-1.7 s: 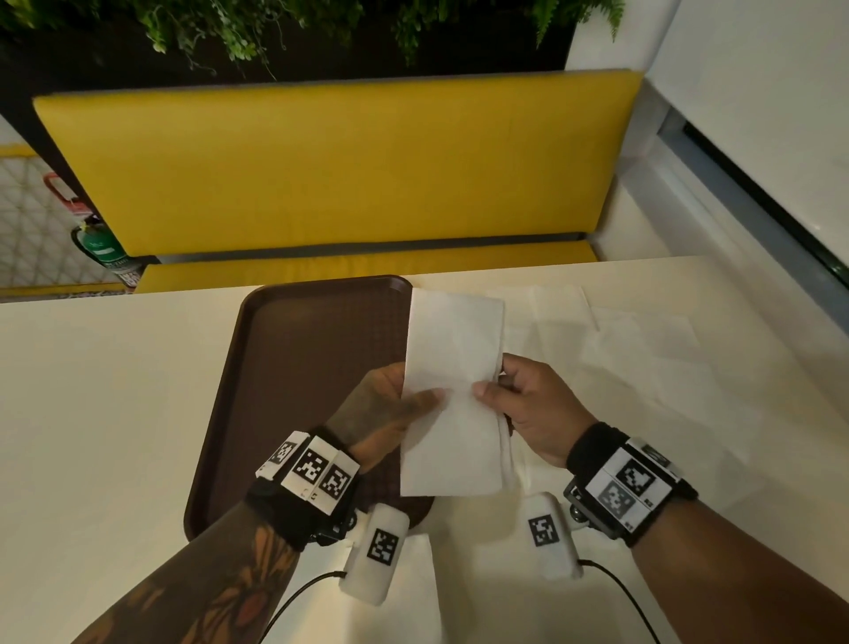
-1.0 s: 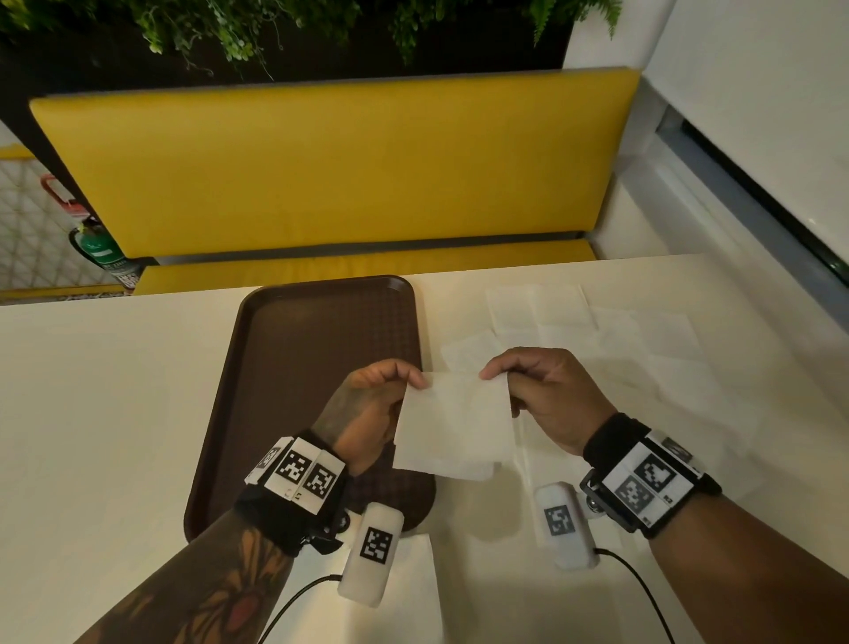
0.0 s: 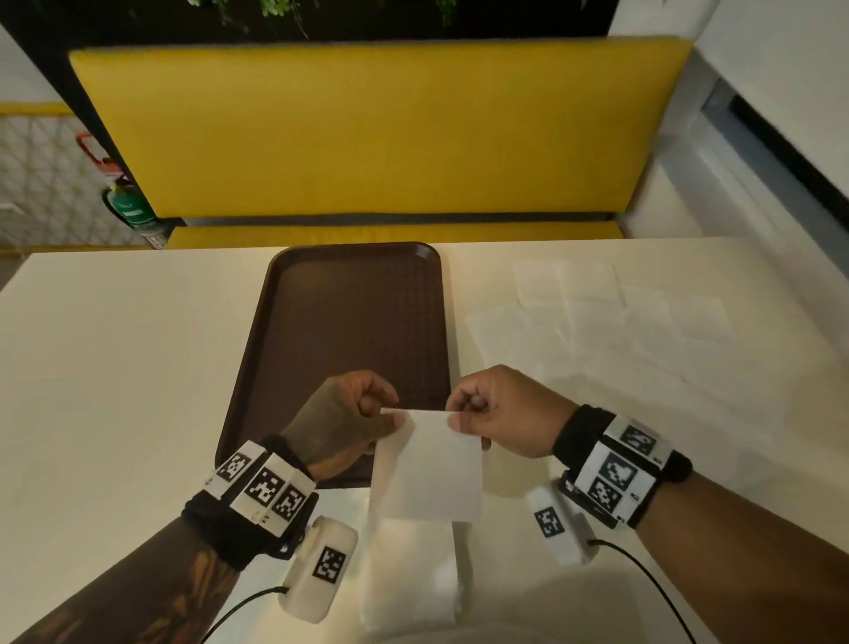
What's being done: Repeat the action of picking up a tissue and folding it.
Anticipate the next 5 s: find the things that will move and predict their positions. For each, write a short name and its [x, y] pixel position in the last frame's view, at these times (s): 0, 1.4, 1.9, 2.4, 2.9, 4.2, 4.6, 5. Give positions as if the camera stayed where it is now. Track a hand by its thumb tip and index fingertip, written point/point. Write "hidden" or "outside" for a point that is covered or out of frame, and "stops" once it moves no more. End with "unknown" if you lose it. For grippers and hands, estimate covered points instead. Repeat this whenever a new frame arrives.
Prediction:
white paper tissue: [427, 465] [411, 555] stops
white paper tissue: [584, 398] [584, 398] [584, 398] [568, 409] [523, 393] [516, 345] [524, 354] [497, 366]
left hand: [400, 418]/[395, 405] [413, 514]/[414, 491] [453, 387]/[448, 395] [475, 390]/[471, 389] [497, 338]/[507, 363] [488, 330]/[479, 315] [494, 319]/[484, 316] [464, 323]/[467, 329]
right hand: [450, 417]/[450, 421] [433, 474]/[443, 470] [537, 407]/[547, 409] [547, 407]/[548, 409] [486, 359]/[490, 358] [539, 330]/[537, 324] [527, 317]/[525, 326] [523, 325]/[520, 334]

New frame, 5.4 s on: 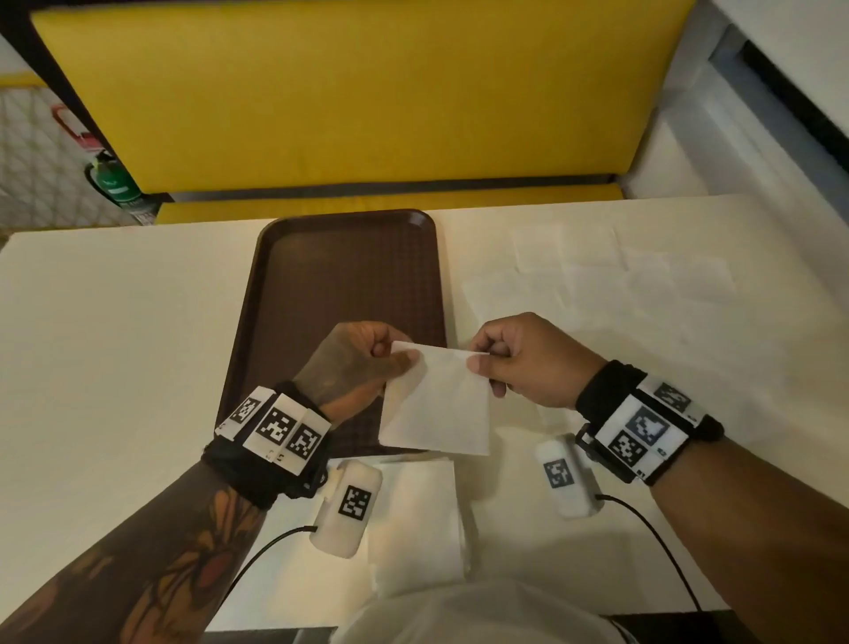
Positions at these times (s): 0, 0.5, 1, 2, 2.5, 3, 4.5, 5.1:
white paper tissue: [438, 400] [406, 526] [408, 531] [419, 510] stops
white paper tissue: [557, 352] [557, 352] [557, 352] [538, 327] [477, 320] [502, 297] [509, 315] [503, 329]
left hand: [412, 352]/[413, 351] [387, 485]/[376, 463] [404, 490]/[408, 470] [494, 335]/[493, 365] [474, 305]/[474, 310] [478, 298]/[455, 260] [447, 291]/[479, 284] [470, 287]/[472, 287]
right hand: [471, 359]/[471, 368] [434, 480]/[442, 472] [420, 499]/[422, 480] [516, 348]/[524, 344] [536, 301]/[543, 318] [530, 296]/[533, 314] [528, 280]/[518, 275] [504, 290]/[501, 293]

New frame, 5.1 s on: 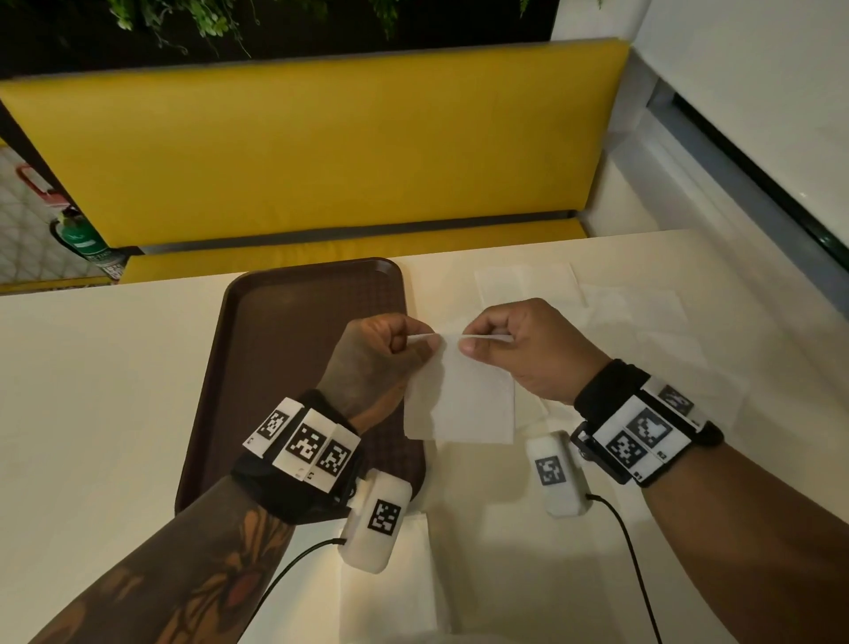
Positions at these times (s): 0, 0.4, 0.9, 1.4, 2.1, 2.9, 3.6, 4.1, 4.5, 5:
white paper tissue: [459, 388] [413, 455] [375, 602] [382, 614] [388, 570] [388, 570] [388, 570] [388, 570] [388, 570] hidden
white paper tissue: [468, 378] [468, 378] [468, 378] [468, 378] [468, 374] [441, 361] [454, 332] [459, 360] [448, 367] [394, 555]
left hand: [430, 341]/[431, 342] [385, 423]/[383, 406] [362, 551]/[341, 531] [383, 564]/[386, 539] [416, 399]/[410, 411] [427, 350]/[440, 346] [412, 321]/[428, 315] [428, 338]/[428, 320] [416, 352]/[401, 321] [370, 546]/[355, 497]
right hand: [463, 343]/[461, 345] [446, 402]/[446, 408] [402, 533]/[413, 524] [391, 570]/[399, 558] [483, 407]/[480, 402] [477, 346]/[494, 360] [505, 316]/[482, 321] [480, 327]/[478, 305] [464, 348]/[452, 333] [419, 532]/[425, 527]

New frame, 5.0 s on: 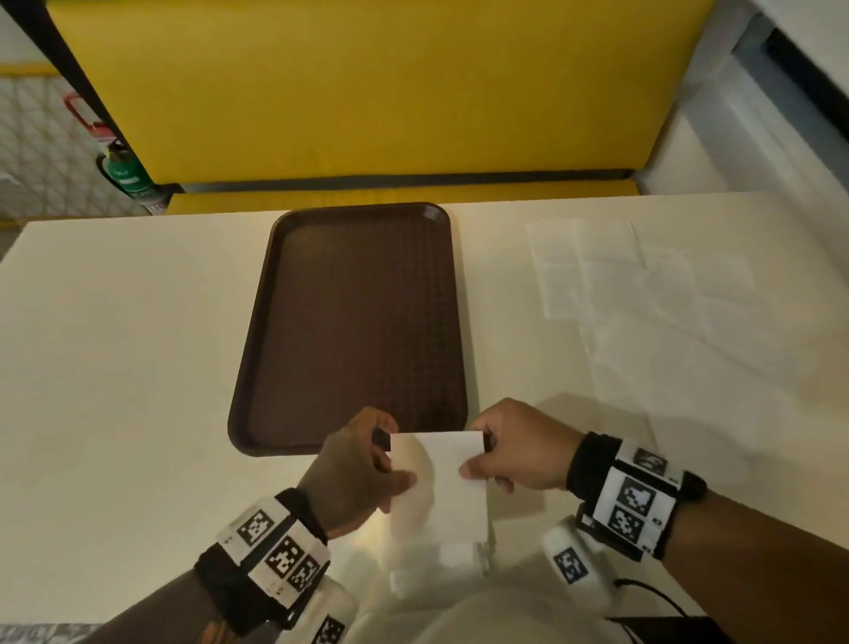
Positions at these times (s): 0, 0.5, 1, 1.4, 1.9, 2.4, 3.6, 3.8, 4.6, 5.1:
white paper tissue: [438, 487] [428, 519] [428, 531] [454, 518] stops
white paper tissue: [674, 369] [674, 369] [674, 369] [674, 369] [665, 354] [676, 354] [619, 307] [580, 308] [575, 308] [577, 331]
left hand: [414, 477]/[401, 431] [417, 502]/[402, 470] [427, 500]/[424, 473] [473, 388]/[461, 395] [509, 369]/[501, 362] [509, 369]/[500, 362] [599, 306]/[535, 241] [550, 292]/[511, 232] [539, 273]/[545, 284] [511, 274]/[532, 287]
right hand: [463, 469]/[468, 465] [447, 493]/[469, 472] [437, 517]/[439, 483] [603, 365]/[615, 337] [663, 355]/[688, 329] [670, 349]/[693, 352] [666, 241]/[665, 291] [622, 270]/[613, 286] [624, 259]/[598, 268] [652, 250]/[607, 250]

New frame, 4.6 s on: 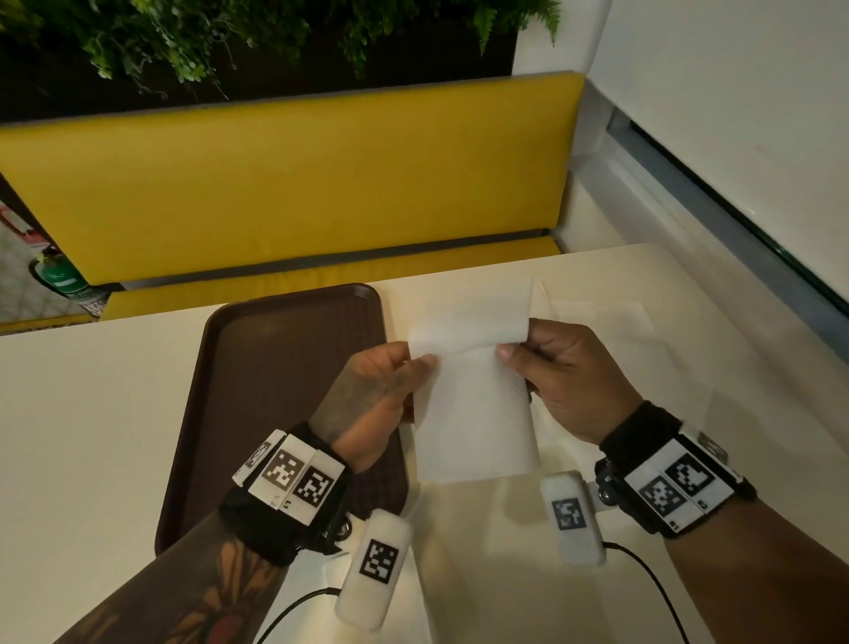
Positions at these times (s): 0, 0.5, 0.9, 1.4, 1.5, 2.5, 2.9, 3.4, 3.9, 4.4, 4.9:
white paper tissue: [472, 381] [474, 403] [451, 406] [447, 401] [448, 403] [363, 592] [367, 615] [382, 617] [380, 604] stops
white paper tissue: [597, 473] [597, 473] [597, 473] [597, 473] [597, 473] [597, 473] [597, 473] [597, 473] [597, 473] [621, 456] [536, 392]
left hand: [434, 356]/[444, 362] [408, 360]/[429, 369] [428, 371]/[413, 335] [420, 362]/[425, 360] [422, 372]/[419, 362] [338, 555]/[323, 526] [355, 572]/[332, 525] [385, 626]/[375, 563] [443, 439]/[429, 432] [455, 445]/[440, 430] [490, 428]/[459, 373]
right hand: [498, 337]/[487, 343] [519, 328]/[488, 330] [452, 372]/[462, 372] [467, 359]/[466, 357] [469, 357]/[472, 355] [390, 552]/[391, 531] [388, 553]/[389, 525] [384, 613]/[386, 562] [578, 426]/[619, 411] [601, 431]/[635, 423] [525, 369]/[519, 325]

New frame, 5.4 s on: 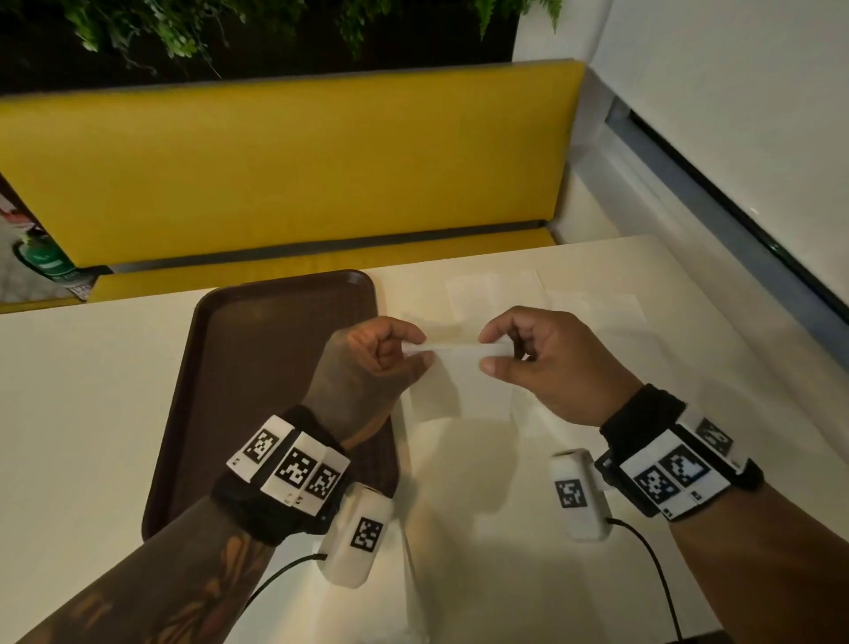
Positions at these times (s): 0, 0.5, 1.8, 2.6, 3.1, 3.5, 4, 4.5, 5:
white paper tissue: [458, 381] [453, 398] [353, 590] [367, 601] [377, 580] stops
white paper tissue: [640, 370] [640, 370] [640, 370] [640, 370] [640, 370] [640, 370] [603, 342] [493, 349] [429, 385]
left hand: [429, 357]/[425, 343] [436, 353]/[427, 357] [337, 559]/[318, 527] [370, 570]/[369, 533] [462, 431]/[449, 417] [442, 406]/[430, 391] [433, 403]/[420, 391] [450, 349]/[449, 345] [415, 370]/[425, 348]
right hand: [482, 362]/[482, 347] [473, 354]/[474, 355] [386, 546]/[391, 524] [362, 567]/[366, 532] [588, 407]/[607, 387] [589, 371]/[597, 352] [583, 347]/[581, 335] [518, 325]/[514, 332] [481, 326]/[472, 343]

